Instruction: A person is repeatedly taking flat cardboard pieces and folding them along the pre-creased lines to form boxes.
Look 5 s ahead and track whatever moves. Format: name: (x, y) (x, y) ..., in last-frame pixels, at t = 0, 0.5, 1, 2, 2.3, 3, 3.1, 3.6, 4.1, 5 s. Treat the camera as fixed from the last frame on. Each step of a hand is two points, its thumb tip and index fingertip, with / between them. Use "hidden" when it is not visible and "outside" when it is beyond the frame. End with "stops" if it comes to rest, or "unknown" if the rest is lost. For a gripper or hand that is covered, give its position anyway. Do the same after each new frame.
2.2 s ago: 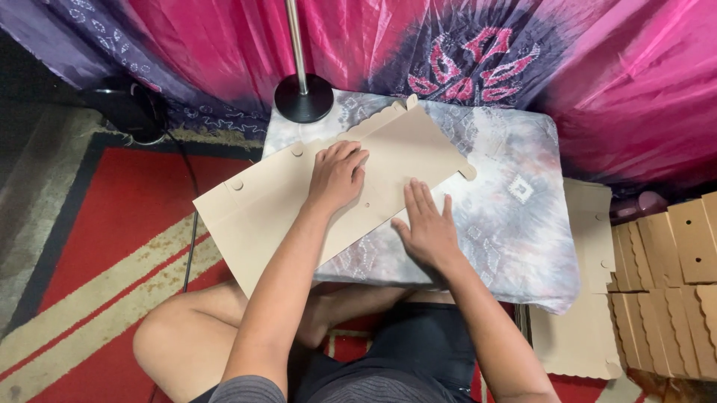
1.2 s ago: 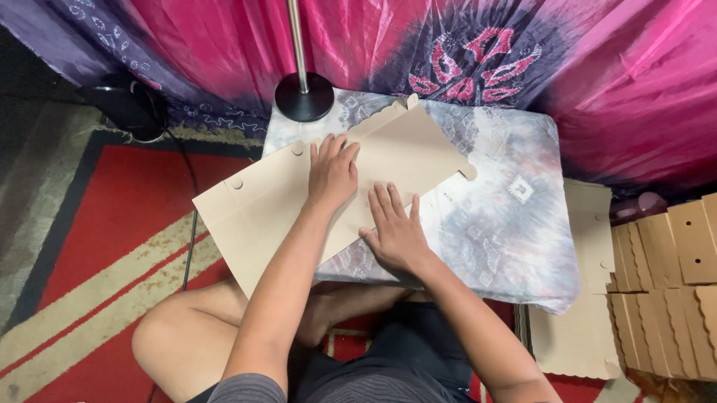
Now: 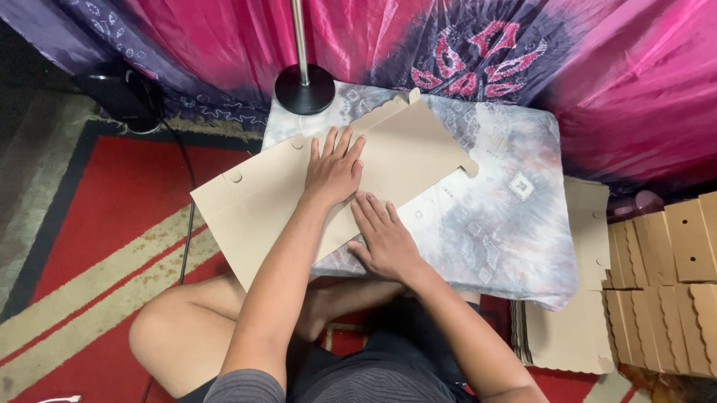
right hand: (346, 246)/(352, 205) (414, 171)/(422, 145) (401, 190)/(409, 163) (438, 160)/(447, 135) (395, 200)/(404, 169) (415, 172)/(416, 146) (430, 162)/(435, 135) (399, 185)/(405, 157) (369, 211)/(369, 181) (368, 213)/(372, 181)

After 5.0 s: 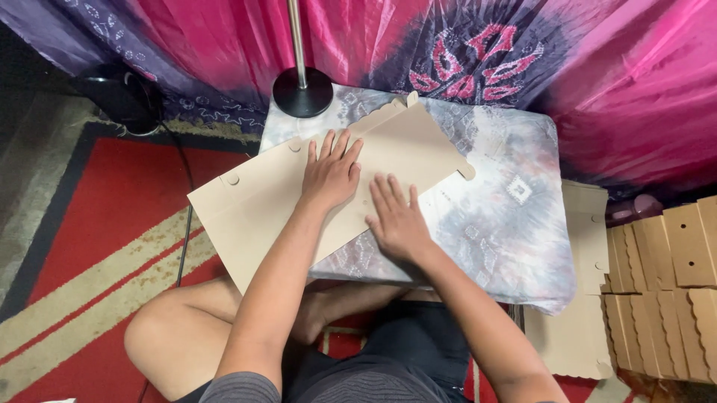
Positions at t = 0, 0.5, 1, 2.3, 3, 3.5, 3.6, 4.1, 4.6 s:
right hand: (366, 215)/(370, 184) (399, 192)/(402, 163) (426, 174)/(437, 148) (406, 206)/(415, 179) (398, 207)/(408, 179) (429, 184)/(436, 159) (434, 179)/(444, 155) (377, 237)/(382, 204) (433, 179)/(441, 154)

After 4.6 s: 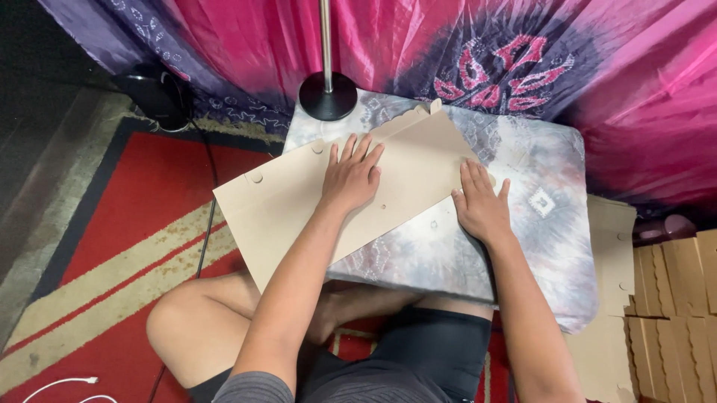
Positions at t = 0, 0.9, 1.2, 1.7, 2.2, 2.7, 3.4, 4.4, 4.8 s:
right hand: (454, 190)/(463, 165) (415, 219)/(422, 192) (452, 190)/(465, 167) (388, 249)/(397, 213) (451, 191)/(459, 169) (391, 240)/(402, 207) (455, 189)/(464, 166) (430, 189)/(439, 164) (441, 179)/(454, 151)

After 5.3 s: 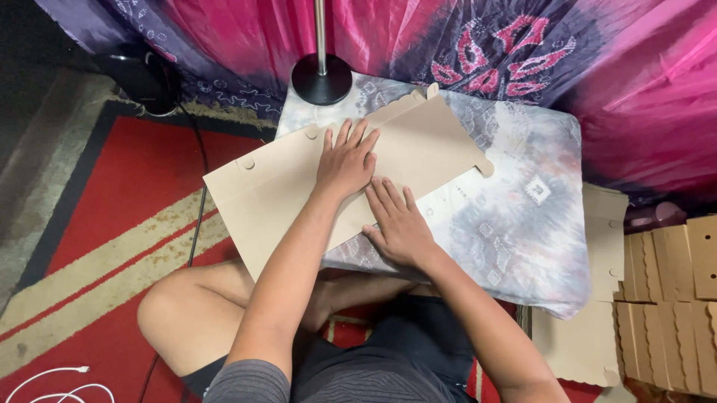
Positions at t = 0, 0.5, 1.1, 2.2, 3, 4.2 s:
right hand: (362, 229)/(367, 190) (427, 160)/(434, 133) (380, 211)/(387, 175) (439, 158)/(455, 132) (400, 183)/(411, 155) (388, 203)/(392, 171)

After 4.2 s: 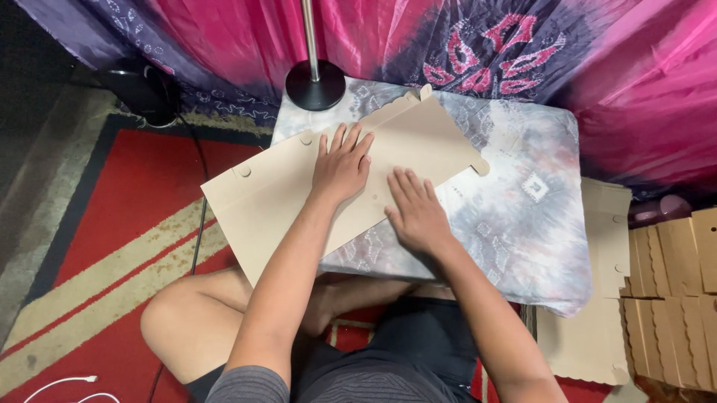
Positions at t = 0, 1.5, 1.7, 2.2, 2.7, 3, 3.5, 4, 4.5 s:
left hand: (367, 158)/(371, 136) (412, 172)/(418, 147) (405, 180)/(409, 155) (335, 242)/(337, 212) (401, 217)/(402, 186) (448, 194)/(447, 167) (377, 246)/(375, 211) (375, 243)/(367, 207) (445, 203)/(444, 174)
right hand: (385, 207)/(388, 175) (432, 155)/(439, 129) (432, 155)/(439, 129) (431, 157)/(439, 131) (442, 155)/(434, 135) (455, 150)/(436, 139) (454, 151)/(437, 139) (452, 151)/(437, 139) (455, 148)/(451, 127)

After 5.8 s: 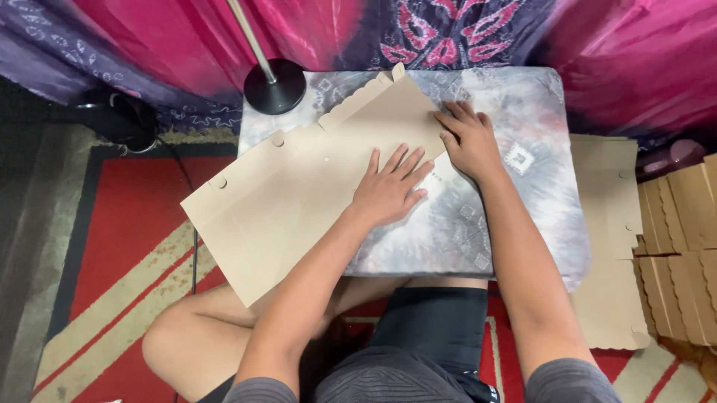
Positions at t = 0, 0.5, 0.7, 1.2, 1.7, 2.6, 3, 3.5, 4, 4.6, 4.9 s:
left hand: (426, 192)/(431, 164) (402, 215)/(404, 181) (376, 232)/(373, 198) (365, 240)/(356, 205) (438, 180)/(435, 148) (317, 201)/(320, 174) (309, 194)/(315, 171) (288, 188)/(292, 166) (294, 189)/(298, 168) stops
right hand: (442, 133)/(433, 112) (444, 132)/(430, 115) (444, 132)/(430, 115) (443, 132)/(455, 105) (445, 128)/(456, 102) (446, 122)/(452, 97) (382, 153)/(387, 124) (303, 217)/(302, 181) (405, 141)/(404, 111) (326, 202)/(329, 168) (305, 245)/(292, 212)

